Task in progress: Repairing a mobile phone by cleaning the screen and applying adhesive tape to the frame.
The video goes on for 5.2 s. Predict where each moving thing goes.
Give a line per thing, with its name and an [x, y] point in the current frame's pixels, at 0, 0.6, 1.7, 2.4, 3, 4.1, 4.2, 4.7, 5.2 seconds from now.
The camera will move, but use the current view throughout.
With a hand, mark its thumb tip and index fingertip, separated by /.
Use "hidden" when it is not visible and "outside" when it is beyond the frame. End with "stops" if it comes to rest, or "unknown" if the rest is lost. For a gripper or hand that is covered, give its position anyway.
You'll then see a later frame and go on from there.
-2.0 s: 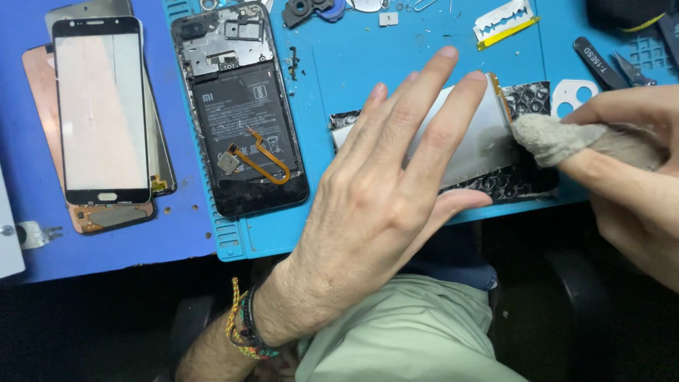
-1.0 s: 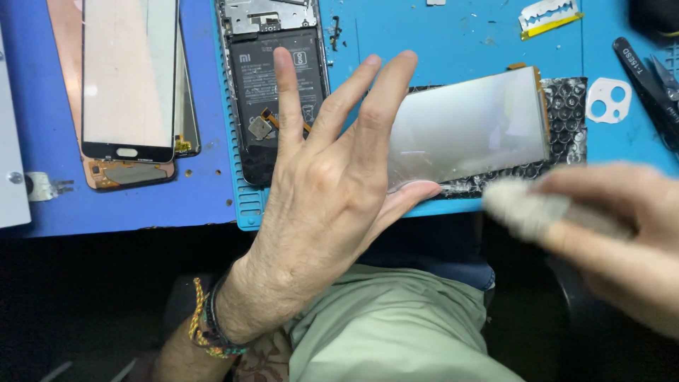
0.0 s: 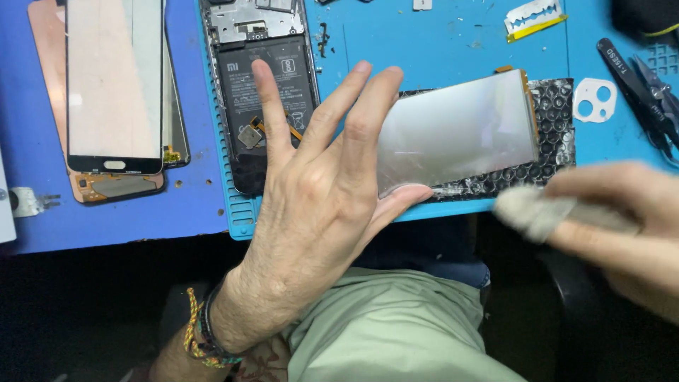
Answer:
phone display panel with orange flex cable: [450, 132] [448, 131] [452, 132] [457, 134] stops
gray cleaning cloth: [550, 213] [518, 177] [500, 176] [523, 166] [590, 168] [574, 155] [578, 156] [571, 157] [556, 159]
left hand: [431, 188]/[387, 83] [432, 189]/[393, 86] [432, 206]/[394, 86] [442, 202]/[388, 91] [447, 201]/[394, 94] [440, 207]/[396, 90] [440, 208]/[397, 88] [437, 206]/[396, 83] [436, 204]/[397, 79]
right hand: [549, 232]/[539, 200] [527, 202]/[534, 201] [509, 205]/[507, 191] [535, 184]/[528, 189] [576, 186]/[580, 192] [555, 166]/[578, 186] [550, 165]/[571, 186] [541, 168]/[551, 175] [541, 171]/[537, 182]

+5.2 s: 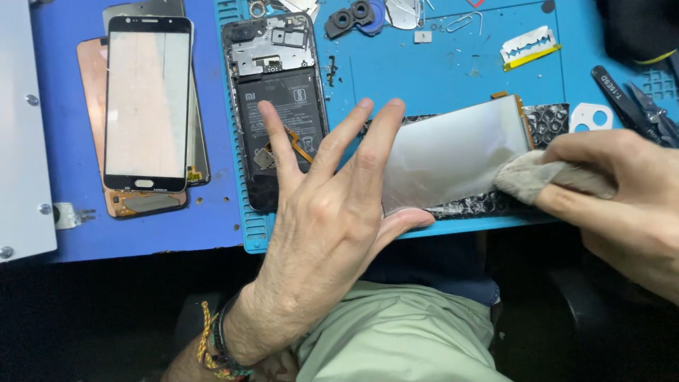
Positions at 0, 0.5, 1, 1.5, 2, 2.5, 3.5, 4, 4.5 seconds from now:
phone display panel with orange flex cable: [452, 156] [448, 156] [445, 153] [453, 155] [456, 160] [452, 157] [466, 178] [472, 168] [465, 157]
gray cleaning cloth: [543, 177] [535, 173] [530, 173] [607, 165] [507, 196] [462, 189] [601, 159] [570, 167] [466, 207]
left hand: [433, 220]/[392, 112] [431, 221]/[388, 106] [429, 219]/[388, 105] [432, 221]/[391, 105] [435, 227]/[389, 110] [434, 232]/[392, 116] [430, 218]/[443, 96] [426, 224]/[407, 112] [413, 168]/[418, 108]
right hand: [530, 188]/[528, 199] [546, 189]/[529, 183] [557, 191]/[530, 163] [582, 188]/[590, 154] [527, 200]/[511, 200] [489, 208]/[479, 197] [585, 195]/[578, 160] [559, 181]/[579, 152] [490, 214]/[459, 220]

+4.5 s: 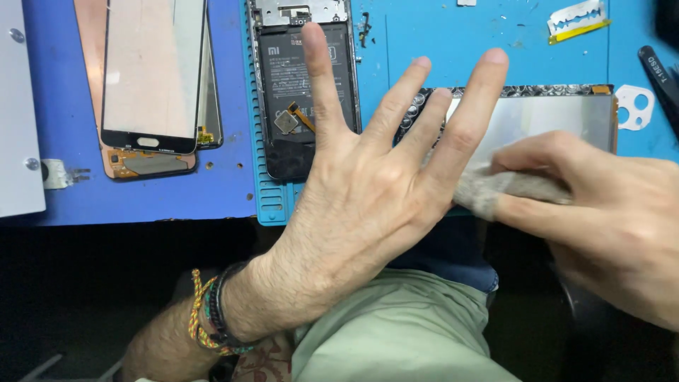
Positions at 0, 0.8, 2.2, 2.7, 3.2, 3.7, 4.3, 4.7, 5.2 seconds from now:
phone display panel with orange flex cable: [530, 127] [489, 175] [517, 143] [517, 153] [516, 162] [523, 168] [519, 172] [516, 172] [521, 167]
gray cleaning cloth: [504, 189] [488, 127] [569, 170] [533, 204] outside outside outside outside outside
left hand: [458, 139]/[491, 61] [453, 209]/[462, 61] [462, 206]/[487, 52] [464, 207]/[494, 64] [495, 217]/[528, 71] [538, 221]/[559, 65] [534, 226]/[567, 70] [534, 227]/[569, 69] [527, 218]/[573, 74]
right hand: [530, 198]/[495, 203] [506, 142]/[492, 154] [569, 182]/[565, 159] [558, 205]/[510, 202] [670, 223]/[672, 182] outside outside outside/[677, 174] unknown

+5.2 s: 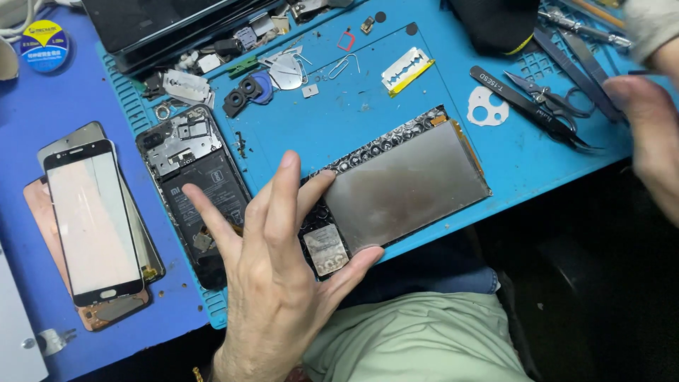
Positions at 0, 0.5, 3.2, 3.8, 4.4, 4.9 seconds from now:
phone display panel with orange flex cable: [404, 188] [434, 225] [349, 113] stops
gray cleaning cloth: [540, 65] [580, 7] stops
roll of masking tape: hidden hidden outside [459, 241] [398, 249] [397, 245]
left hand: [385, 242]/[287, 166] [373, 301]/[347, 288] [569, 280]/[576, 261] [476, 352]/[409, 216] [369, 371]/[324, 275] [370, 363]/[312, 256]

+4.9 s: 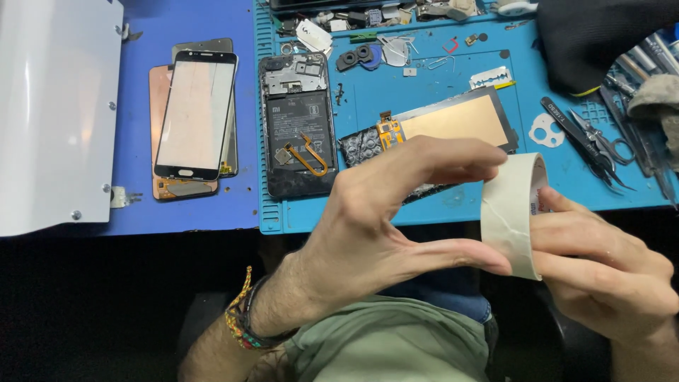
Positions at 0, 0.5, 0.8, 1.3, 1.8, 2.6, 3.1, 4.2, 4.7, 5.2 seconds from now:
roll of masking tape: [513, 216] [513, 219] [519, 224] [519, 224] [505, 226] [504, 200] [567, 214] [583, 210] [633, 198] [657, 121]
small piece of masking tape: hidden hidden hidden hidden hidden hidden hidden hidden [429, 202] [448, 185]
left hand: [505, 271]/[488, 176] [492, 273]/[478, 203] [489, 272]/[468, 196] [462, 216]/[479, 207] [439, 208]/[448, 209] [463, 196]/[451, 193] [485, 213]/[478, 204] [495, 239]/[503, 232] [422, 185]/[425, 186] [458, 194]/[472, 152]
right hand: [552, 270]/[521, 263] [545, 289]/[502, 257] [535, 286]/[498, 258] [542, 286]/[497, 259] [546, 280]/[503, 263] [530, 258]/[524, 235] [521, 222]/[514, 182] [515, 249]/[517, 230] [575, 255]/[548, 209] [545, 180]/[578, 128]

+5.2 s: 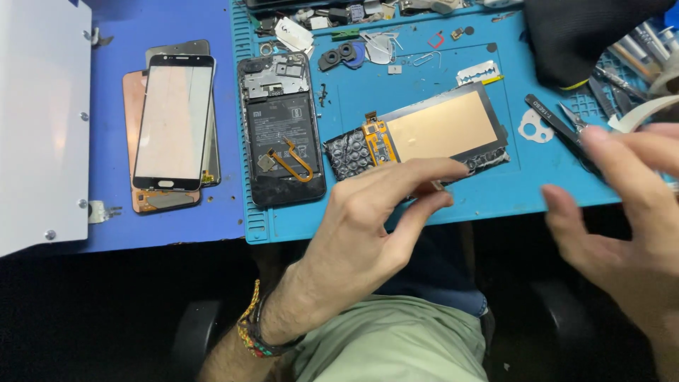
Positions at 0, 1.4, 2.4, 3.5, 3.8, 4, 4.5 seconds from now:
phone display panel with orange flex cable: [437, 128] [437, 132] [464, 132] [444, 122] [452, 136] [443, 146] [424, 147]
small piece of masking tape: [437, 186] [456, 141] [452, 144] stops
orange ballpoint pen: hidden hidden hidden hidden [601, 126] [572, 112] [521, 111]
left hand: [447, 199]/[461, 156] [477, 214]/[452, 149] [483, 202]/[461, 167] [452, 183]/[441, 155] [457, 191]/[428, 87] [442, 191]/[423, 87] [438, 199]/[419, 152]
right hand: [534, 181]/[569, 128] [463, 138]/[487, 90] [584, 124]/[635, 37] outside [650, 107]/[633, 88] [530, 104]/[561, 68] [455, 141]/[475, 128]

